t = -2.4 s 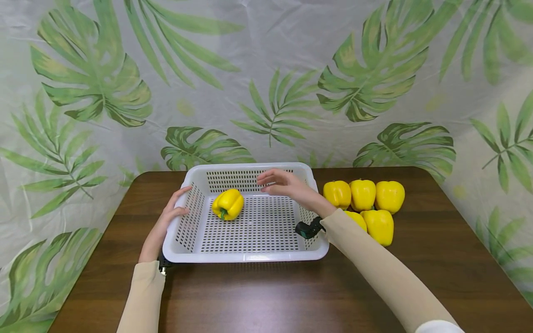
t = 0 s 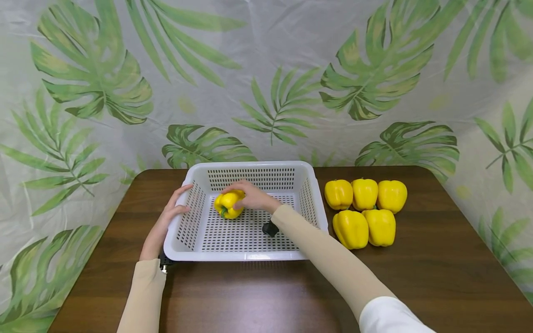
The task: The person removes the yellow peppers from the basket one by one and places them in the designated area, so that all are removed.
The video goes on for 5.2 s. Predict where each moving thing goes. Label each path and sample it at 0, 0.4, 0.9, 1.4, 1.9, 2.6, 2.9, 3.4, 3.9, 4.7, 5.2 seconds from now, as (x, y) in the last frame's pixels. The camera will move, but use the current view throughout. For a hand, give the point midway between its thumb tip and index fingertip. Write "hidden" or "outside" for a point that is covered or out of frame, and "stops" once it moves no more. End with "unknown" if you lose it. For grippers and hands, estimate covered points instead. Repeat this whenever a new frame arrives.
yellow bell pepper: (230, 204) (230, 205) (232, 206) (230, 209) (231, 210) (237, 202) (241, 195) (248, 193) (264, 189) (289, 187) (304, 186)
right hand: (232, 200) (236, 198) (231, 200) (232, 201) (230, 203) (236, 195) (240, 188) (247, 185) (264, 181) (290, 178) (308, 176)

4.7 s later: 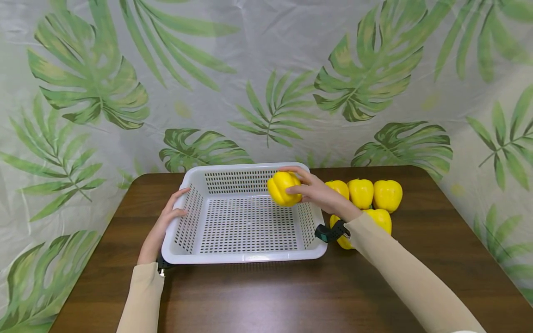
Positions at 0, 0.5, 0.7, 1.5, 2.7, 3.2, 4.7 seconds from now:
yellow bell pepper: (285, 189) (300, 187) (309, 187) (338, 193) (375, 200) (391, 203) (407, 227)
right hand: (286, 179) (303, 177) (313, 177) (343, 183) (381, 190) (397, 193) (406, 215)

